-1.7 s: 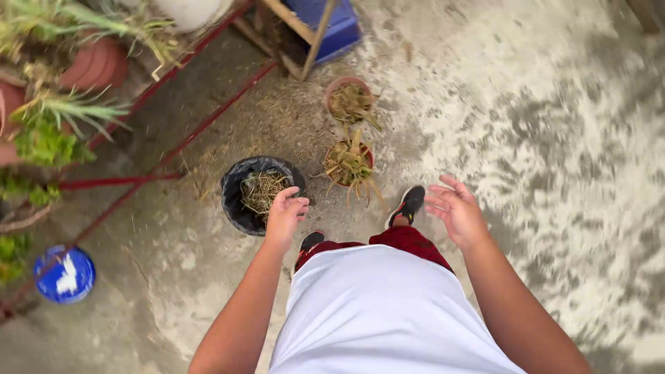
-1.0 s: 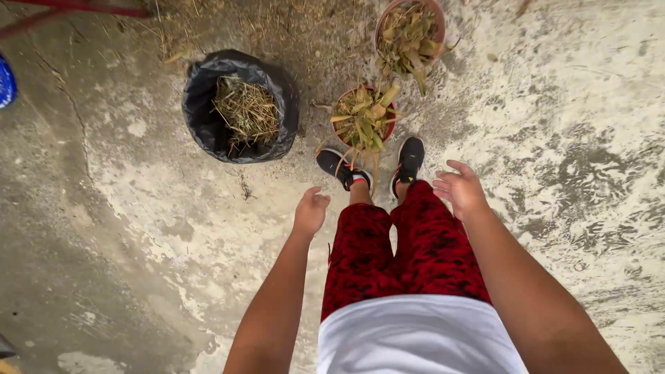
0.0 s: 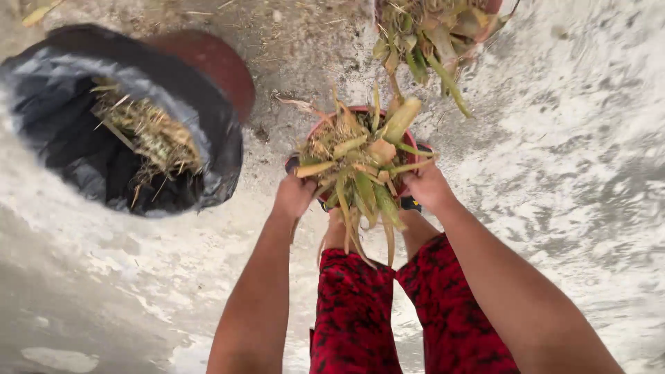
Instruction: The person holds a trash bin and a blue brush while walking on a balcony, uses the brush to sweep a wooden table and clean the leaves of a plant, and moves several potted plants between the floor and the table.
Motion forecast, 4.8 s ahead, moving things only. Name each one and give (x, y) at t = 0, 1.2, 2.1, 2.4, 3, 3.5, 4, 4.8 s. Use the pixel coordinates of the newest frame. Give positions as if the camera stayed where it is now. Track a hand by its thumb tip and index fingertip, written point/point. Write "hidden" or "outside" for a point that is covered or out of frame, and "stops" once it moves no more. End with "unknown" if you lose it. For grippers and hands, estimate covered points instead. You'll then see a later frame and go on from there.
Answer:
red pot with long-leaved aloe: (361, 156) outside outside outside outside outside outside hidden
left hand: (310, 185)/(312, 171) outside outside outside unknown
right hand: (407, 178)/(404, 163) outside outside unknown

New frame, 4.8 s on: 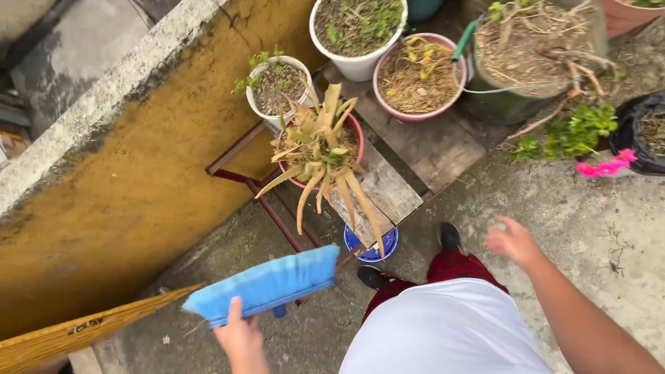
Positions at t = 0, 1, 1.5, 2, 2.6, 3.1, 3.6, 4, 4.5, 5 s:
blue brush head: (264, 286) outside outside outside outside outside outside outside outside outside
left hand: (238, 299)/(222, 293) outside outside outside outside outside/(658, 93) outside outside outside outside
right hand: (490, 228)/(496, 216) outside outside outside outside outside outside outside outside outside

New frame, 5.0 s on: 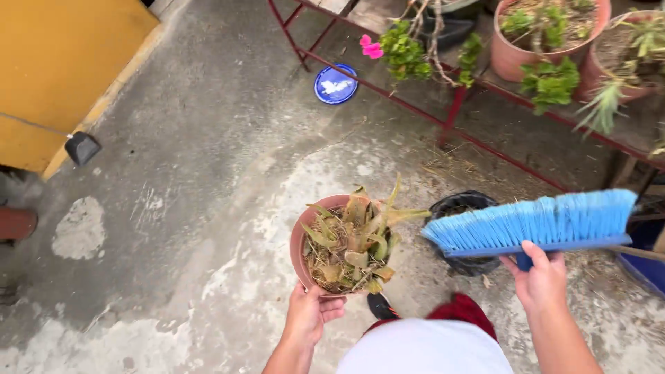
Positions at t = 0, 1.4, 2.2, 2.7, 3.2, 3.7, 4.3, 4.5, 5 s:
pink pot with small aloe: (341, 245) outside outside outside outside outside outside stops
blue brush head: (530, 225) (363, 94) (316, 140) (304, 125) (297, 123) (298, 117) (299, 98) (311, 89) (248, 27)
left hand: (323, 290)/(320, 280) outside outside outside outside outside outside outside (220, 36)/(244, 18)
right hand: (523, 246)/(535, 231) (347, 102)/(368, 104) (302, 138)/(315, 148) (288, 119)/(301, 131) (280, 116)/(291, 129) (280, 110)/(293, 123) (277, 94)/(293, 102) (286, 87)/(305, 95) (240, 52)/(258, 37)

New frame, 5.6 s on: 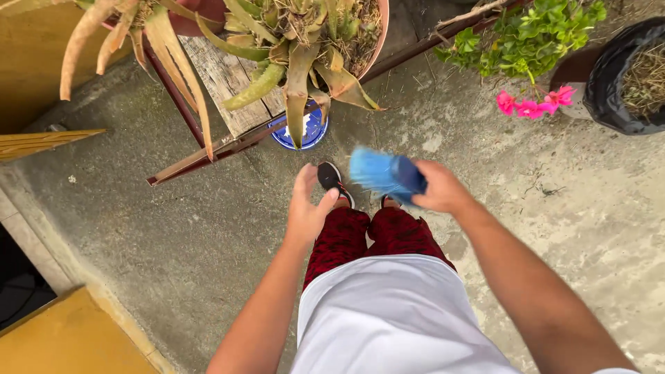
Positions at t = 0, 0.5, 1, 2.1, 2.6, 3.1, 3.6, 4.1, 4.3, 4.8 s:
blue brush head: (387, 175) (412, 158) (385, 159) (392, 171) (416, 200) (483, 283) (654, 354) outside outside outside
dry aloe leaf tip: (381, 109) (381, 109) (380, 89) (392, 101) (455, 170) (516, 239) (546, 224) (592, 197) hidden hidden
left hand: (337, 189)/(304, 161) (351, 92)/(353, 93) (366, 96)/(363, 99) (384, 108)/(380, 120) (392, 133)/(385, 137) (506, 254)/(510, 249) (515, 217)/(512, 219) (547, 185)/(545, 189) (615, 167)/(605, 165) outside
right hand: (407, 194)/(406, 166) (425, 112)/(412, 136) (382, 110)/(384, 113) (386, 120)/(391, 122) (442, 149)/(444, 151) (515, 237)/(503, 238) outside outside outside outside

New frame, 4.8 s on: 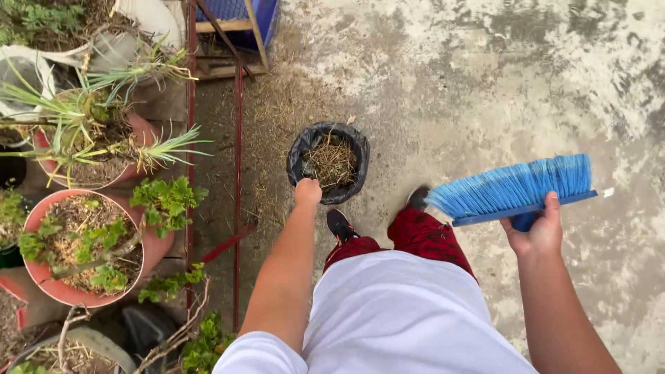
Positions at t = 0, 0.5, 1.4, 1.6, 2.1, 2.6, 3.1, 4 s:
blue brush head: (513, 192) (477, 104) (401, 122) (399, 127) (384, 139) (377, 156) (339, 216) (331, 250)
trash bin with black liner: (328, 162) (328, 162) (328, 162) (328, 162) (290, 189) (357, 312) (368, 357) (338, 338)
left hand: (315, 176)/(313, 184) (316, 255)/(314, 255) (338, 198)/(333, 211) (312, 183)/(311, 191) (330, 221)/(327, 224) (402, 313)/(402, 315) (409, 344)/(406, 342) (346, 263)/(331, 262)
right hand: (556, 193)/(535, 182) (502, 87)/(488, 93) (410, 104)/(404, 110) (406, 110)/(401, 115) (384, 122)/(383, 126) (370, 144)/(373, 147) (333, 207)/(336, 206) (331, 243)/(334, 240)

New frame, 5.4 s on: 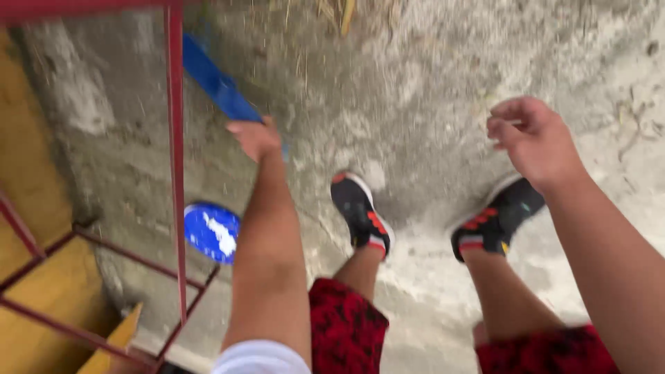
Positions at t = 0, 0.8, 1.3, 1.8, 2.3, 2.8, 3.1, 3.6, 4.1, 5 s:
blue brush head: (226, 93) outside outside outside (211, 22) (346, 14) (258, 130) (257, 139) (322, 44) (432, 55)
left hand: (273, 112)/(243, 117) (241, 0)/outside (381, 32)/(358, 15) (375, 13)/outside (245, 16)/(242, 28) (343, 92)/(320, 59) (273, 182)/(247, 167) (290, 145)/(265, 153) (351, 117)/(322, 106) (423, 129)/(399, 97)
right hand: (497, 119)/(493, 110) (509, 52)/(510, 48) (545, 24)/(545, 27) (515, 2)/outside outside outside outside (407, 14)/(408, 11) (504, 20)/(505, 15) (490, 22)/(488, 11)

